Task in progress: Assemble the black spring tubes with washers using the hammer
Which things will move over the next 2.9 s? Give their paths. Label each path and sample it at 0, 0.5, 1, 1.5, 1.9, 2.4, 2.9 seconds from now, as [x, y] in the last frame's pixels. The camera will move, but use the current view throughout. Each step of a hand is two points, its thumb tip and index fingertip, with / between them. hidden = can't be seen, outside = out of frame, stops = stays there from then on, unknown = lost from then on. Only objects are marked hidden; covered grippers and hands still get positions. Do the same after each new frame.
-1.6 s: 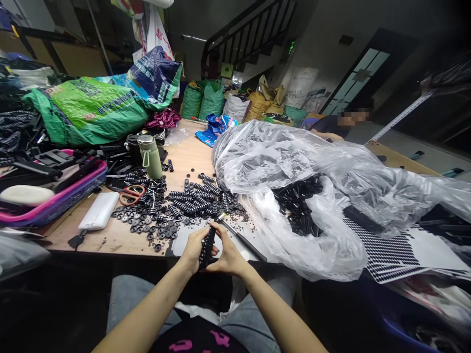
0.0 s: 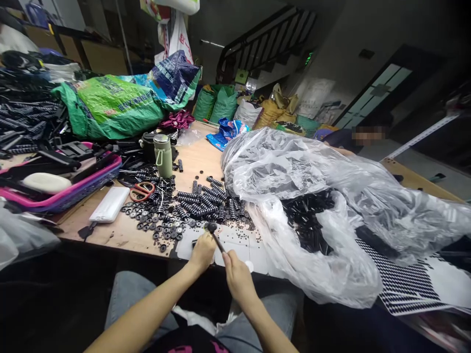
small hammer with black handle: [222, 249] [246, 249] [252, 260] stops
left hand: [214, 250]/[221, 240] [216, 207]/[219, 203] [171, 234]/[173, 229] [169, 224]/[172, 220] [181, 228]/[185, 226] [193, 237]/[195, 227] [197, 234]/[197, 227]
right hand: [226, 257]/[225, 265] [246, 248]/[249, 252] [191, 233]/[189, 233] [189, 218]/[189, 218] [194, 225]/[192, 222] [199, 226]/[194, 231] [235, 223]/[235, 219]

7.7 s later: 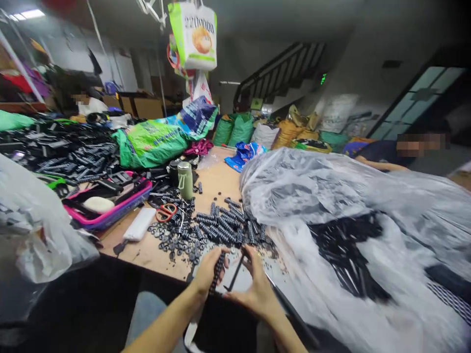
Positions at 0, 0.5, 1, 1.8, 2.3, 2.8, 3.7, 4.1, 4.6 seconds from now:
small hammer with black handle: [281, 297] [281, 297] [281, 297] [272, 286] [261, 300] [242, 294] [282, 295] stops
striped black spring tube: [217, 272] [215, 283] [219, 283] [231, 280] [231, 280] [224, 281] hidden hidden hidden
striped black spring tube: hidden hidden hidden hidden hidden hidden hidden [201, 226] [217, 266]
plain black tube half: [236, 273] [219, 281] [223, 283] hidden hidden hidden hidden hidden hidden
left hand: [222, 250]/[229, 253] [222, 254]/[225, 261] [226, 255]/[228, 269] [230, 283]/[240, 277] [235, 293]/[242, 278] [239, 290]/[244, 274] [198, 225]/[194, 226] [206, 226]/[205, 224] [225, 261]/[228, 260]
right hand: [227, 294]/[245, 248] [213, 312]/[221, 255] [212, 312]/[226, 257] [270, 287]/[274, 287] [265, 308]/[264, 320] [245, 304]/[245, 310] [249, 272]/[249, 269] [226, 265]/[222, 264] [231, 255]/[230, 260]

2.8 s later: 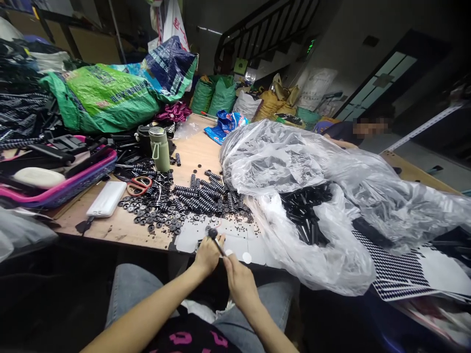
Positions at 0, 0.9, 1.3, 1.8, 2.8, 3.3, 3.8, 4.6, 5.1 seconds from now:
small hammer with black handle: [224, 254] [257, 250] stops
striped black spring tube: hidden hidden [182, 198] [200, 234] [200, 234] [194, 234] [196, 234] [202, 230] [208, 234]
left hand: [220, 250]/[224, 238] [179, 197]/[174, 199] [188, 199]/[186, 197] [208, 229]/[211, 228] [207, 232]/[209, 224] [201, 232]/[203, 227] [203, 233]/[205, 223] [206, 230]/[208, 222] [213, 234]/[215, 226]
right hand: [227, 261]/[226, 265] [230, 235]/[230, 233] [208, 232]/[205, 232] [214, 223]/[212, 227] [212, 222]/[208, 227] [208, 231]/[204, 224] [207, 233]/[202, 226] [211, 228]/[205, 222] [220, 233]/[210, 226]

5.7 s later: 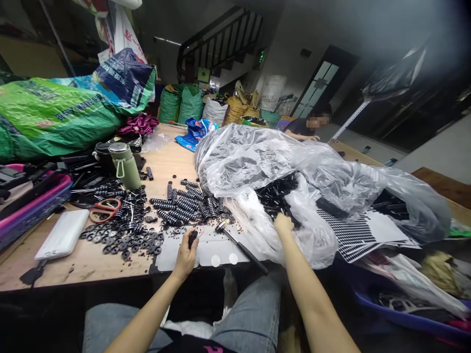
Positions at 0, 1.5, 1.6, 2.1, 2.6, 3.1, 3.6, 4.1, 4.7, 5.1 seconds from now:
small hammer with black handle: [241, 246] [241, 246] [241, 246] [240, 247] [221, 254] [209, 248] [231, 242] [235, 254] stops
striped black spring tube: hidden hidden hidden hidden hidden hidden hidden hidden [189, 229] [187, 242]
left hand: [197, 240]/[196, 230] [196, 227]/[199, 230] [196, 228]/[199, 231] [193, 250]/[202, 239] [199, 255]/[204, 241] [204, 248]/[207, 244] [166, 215]/[173, 216] [172, 215]/[175, 212] [206, 225]/[201, 227] [193, 222]/[198, 219]
right hand: [277, 216]/[275, 215] [193, 269]/[196, 224] [193, 269]/[196, 224] [222, 249]/[225, 236] [224, 255]/[224, 265] [214, 253]/[216, 261] [224, 236]/[226, 237] [270, 202]/[268, 200] [200, 259]/[203, 217] [199, 269]/[207, 218]

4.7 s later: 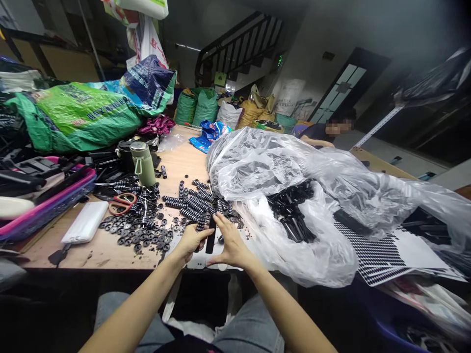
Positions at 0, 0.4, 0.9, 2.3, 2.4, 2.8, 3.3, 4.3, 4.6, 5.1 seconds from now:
small hammer with black handle: [241, 260] [241, 260] [241, 260] [210, 246] [196, 258] [229, 249] [234, 264] stops
striped black spring tube: [198, 229] [196, 243] [201, 252] [195, 250] [195, 251] [200, 289] hidden hidden hidden hidden
striped black spring tube: hidden hidden hidden hidden hidden hidden hidden [211, 238] [200, 232] [202, 247]
plain black tube half: [211, 236] [213, 243] [205, 250] hidden hidden hidden hidden hidden hidden hidden
plain black tube half: hidden hidden hidden hidden hidden hidden hidden [219, 241] [222, 228] [206, 245]
left hand: [215, 228]/[209, 229] [202, 224]/[208, 221] [204, 229]/[208, 237] [211, 259]/[214, 240] [209, 257]/[214, 239] [201, 229]/[203, 228] [208, 214]/[210, 211] [213, 237]/[217, 236] [209, 227]/[211, 221] [207, 225]/[212, 224]
right hand: [207, 262]/[213, 219] [205, 272]/[216, 221] [197, 279]/[208, 226] [209, 248]/[206, 253] [196, 257]/[198, 260] [228, 248]/[233, 256] [283, 218]/[281, 221] [218, 226]/[210, 233] [215, 235]/[222, 219] [203, 268]/[207, 221]

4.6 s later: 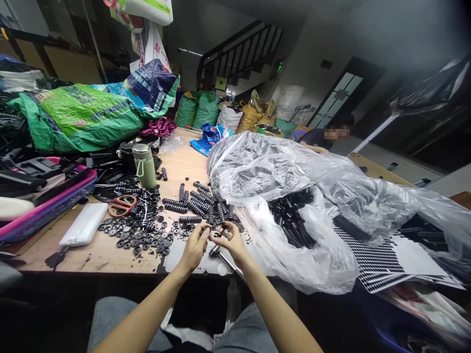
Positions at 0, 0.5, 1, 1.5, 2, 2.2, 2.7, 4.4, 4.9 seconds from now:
small hammer with black handle: [230, 266] [233, 267] [235, 267] [237, 268] [235, 245] [223, 248] [224, 249] [235, 267] [235, 267]
striped black spring tube: [202, 235] [203, 251] [206, 243] [200, 246] [200, 247] [196, 250] [208, 269] hidden hidden
plain black tube half: [223, 231] [208, 249] hidden hidden hidden hidden hidden hidden hidden
plain black tube half: hidden hidden hidden hidden hidden hidden hidden [248, 211] [217, 241]
left hand: [210, 231]/[212, 224] [208, 228]/[213, 227] [210, 243]/[210, 230] [195, 252]/[205, 243] [195, 252]/[206, 243] [210, 261]/[210, 243] [208, 243]/[209, 242] unknown
right hand: [216, 239]/[223, 223] [204, 273]/[209, 225] [200, 261]/[206, 228] [236, 251]/[242, 257] [236, 262]/[234, 265] [225, 266]/[224, 265] [228, 260]/[229, 262] [248, 211]/[248, 212] [212, 256]/[214, 218]

